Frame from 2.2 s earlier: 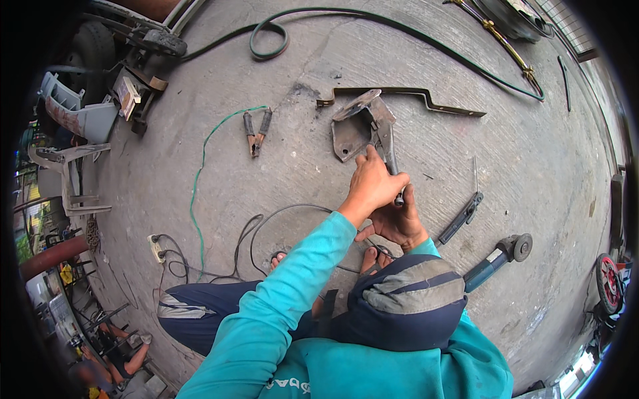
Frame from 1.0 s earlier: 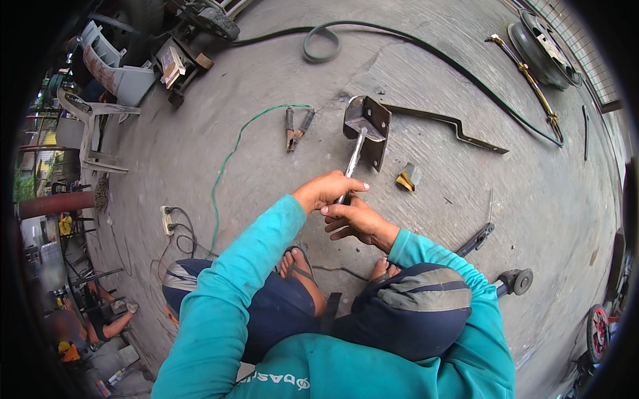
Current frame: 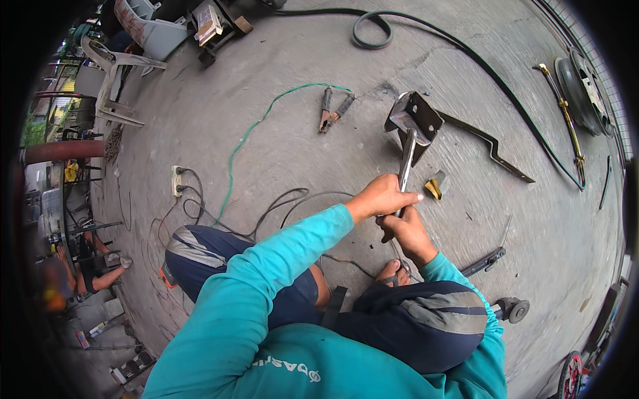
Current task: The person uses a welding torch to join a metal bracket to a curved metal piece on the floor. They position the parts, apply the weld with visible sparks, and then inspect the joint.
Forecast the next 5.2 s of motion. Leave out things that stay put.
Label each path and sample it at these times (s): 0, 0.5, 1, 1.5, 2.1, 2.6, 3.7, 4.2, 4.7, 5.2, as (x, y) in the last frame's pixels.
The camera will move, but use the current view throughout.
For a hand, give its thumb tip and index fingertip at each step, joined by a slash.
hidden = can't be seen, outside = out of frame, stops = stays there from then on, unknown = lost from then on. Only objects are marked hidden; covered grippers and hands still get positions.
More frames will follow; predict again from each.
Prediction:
rusty metal bracket: (414, 122) (411, 117) (420, 116) (432, 123) (394, 121) (400, 121) (396, 125) stops
silver locking pliers: (406, 167) (411, 169) (418, 168) (417, 169) (382, 171) (384, 168) (378, 178) stops
ground clamp with green wire: (332, 112) (332, 112) (353, 119) (382, 109) (358, 132) (360, 126) (360, 138) stops
left hand: (421, 200)/(396, 205) (335, 111)/(357, 100) (347, 135)/(346, 108) (370, 127)/(353, 106) (357, 156)/(332, 137) (349, 149)/(352, 133) (228, 50)/(227, 50) (204, 43)/(207, 44) (214, 41)/(207, 53) (220, 81)/(222, 79)
right hand: (381, 219)/(382, 213) (395, 216)/(399, 198) (401, 211)/(403, 193) (392, 208)/(396, 194) (365, 212)/(378, 200) (361, 211)/(377, 199) (460, 218)/(457, 205) (479, 308)/(480, 307) (447, 312)/(452, 314) (474, 270)/(481, 277)

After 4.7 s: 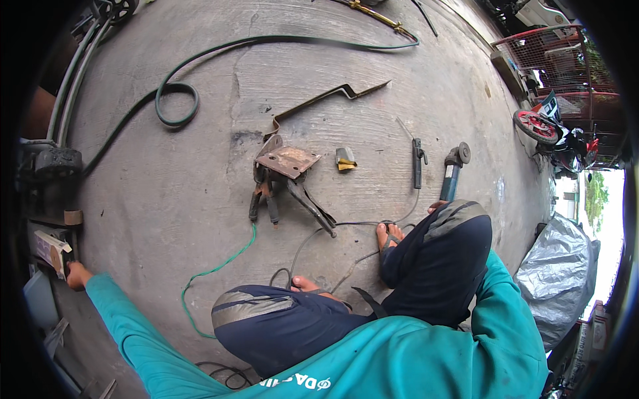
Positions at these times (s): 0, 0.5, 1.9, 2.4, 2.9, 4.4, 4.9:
rusty metal bracket: (286, 161) (286, 161) (286, 161) (273, 160) (307, 135) (325, 119) (313, 118)
silver locking pliers: (313, 207) (313, 207) (313, 207) (300, 207) (324, 190) (342, 150) (330, 147)
ground clamp with green wire: (264, 198) (264, 198) (255, 200) (246, 196) (267, 143) (288, 130) (271, 135)
black electrode holder: (417, 163) (414, 161) (455, 170) (466, 156) (437, 138) (386, 153) (388, 151)
left hand: (68, 257)/(75, 272) (117, 285)/(115, 282) (267, 219)/(249, 215) (258, 213)/(236, 205) (256, 163)/(248, 152) (288, 149)/(271, 138) (280, 161)/(256, 143)
right hand: (430, 210)/(432, 205) (410, 170)/(417, 167) (420, 163)/(412, 161) (430, 162)/(421, 157) (407, 148)/(398, 142) (351, 178)/(359, 165) (355, 179)/(358, 167)

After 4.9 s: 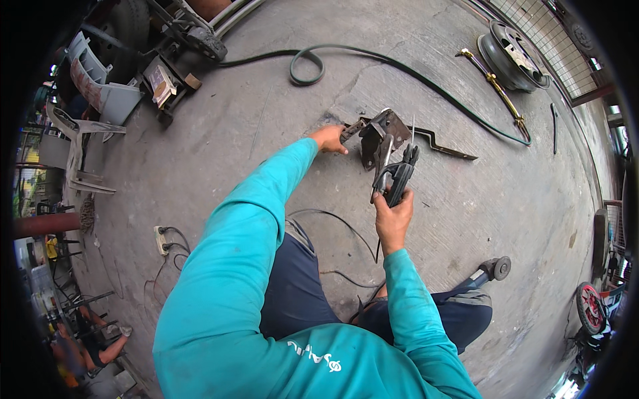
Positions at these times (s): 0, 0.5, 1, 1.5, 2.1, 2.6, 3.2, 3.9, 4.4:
rusty metal bracket: (384, 136) (377, 131) (377, 131) (377, 131) (377, 131) (386, 133) (373, 141) (377, 150) (380, 146)
silver locking pliers: (382, 165) (379, 164) (379, 164) (379, 164) (379, 164) (380, 163) (358, 176) (365, 184) (373, 175)
ground clamp with green wire: (351, 131) (343, 136) (352, 157) (352, 153) (368, 159) (355, 158) (344, 172) (346, 182) (353, 178)
black electrode holder: (401, 177) (399, 178) (399, 173) (402, 170) (408, 170) (386, 173) (431, 172) (423, 163) (416, 172)
left hand: (346, 154)/(341, 131) (327, 155)/(327, 138) (339, 173)/(344, 160) (338, 167)/(346, 157) (363, 178)/(368, 164) (376, 181)/(382, 189) (355, 208)/(353, 204) (358, 217)/(356, 211) (376, 205)/(371, 202)
right hand: (377, 195)/(389, 190) (375, 196)/(389, 194) (377, 191)/(388, 187) (379, 192)/(392, 189) (387, 194)/(401, 188) (365, 193)/(382, 189) (429, 197)/(436, 184) (433, 194)/(437, 168) (422, 199)/(428, 169)

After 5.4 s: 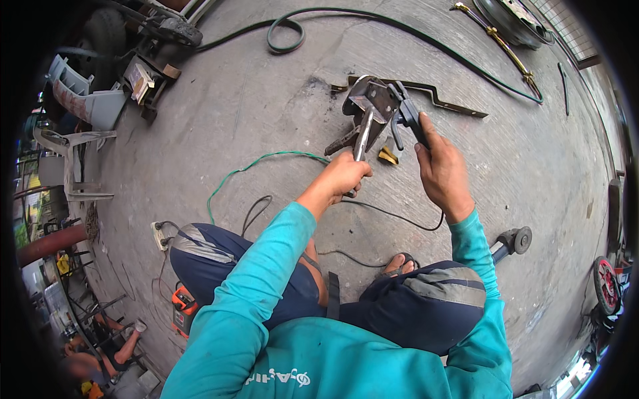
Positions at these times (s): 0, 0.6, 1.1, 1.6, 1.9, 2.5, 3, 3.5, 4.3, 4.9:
right hand: (419, 148)/(423, 115) (410, 146)/(412, 118) (415, 137)/(418, 110) (419, 136)/(422, 106) (417, 133)/(417, 108) (417, 138)/(418, 112) (411, 141)/(415, 116) stops

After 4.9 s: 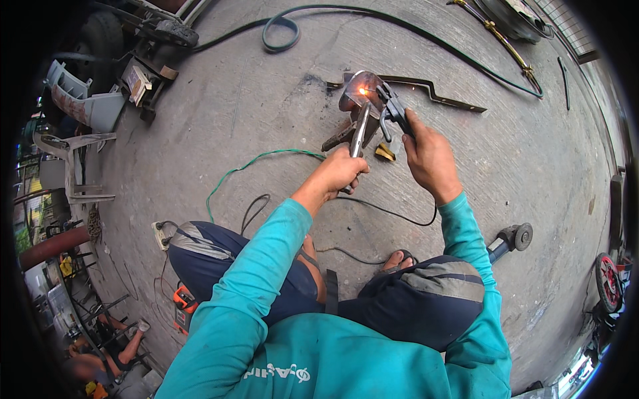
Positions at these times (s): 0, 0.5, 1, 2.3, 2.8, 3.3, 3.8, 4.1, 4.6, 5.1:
left hand: (366, 167)/(362, 158) (367, 166)/(361, 162) (367, 166)/(361, 161) (367, 167)/(362, 159) (367, 167)/(362, 162) (368, 168)/(361, 164) (368, 169)/(361, 165) stops
right hand: (406, 138)/(410, 110) (403, 140)/(405, 114) (405, 142)/(403, 112) (409, 142)/(412, 118) (404, 144)/(409, 119) (404, 145)/(408, 120) (403, 145)/(408, 121) (411, 149)/(417, 123) (414, 153)/(420, 125) (407, 148)/(411, 121)

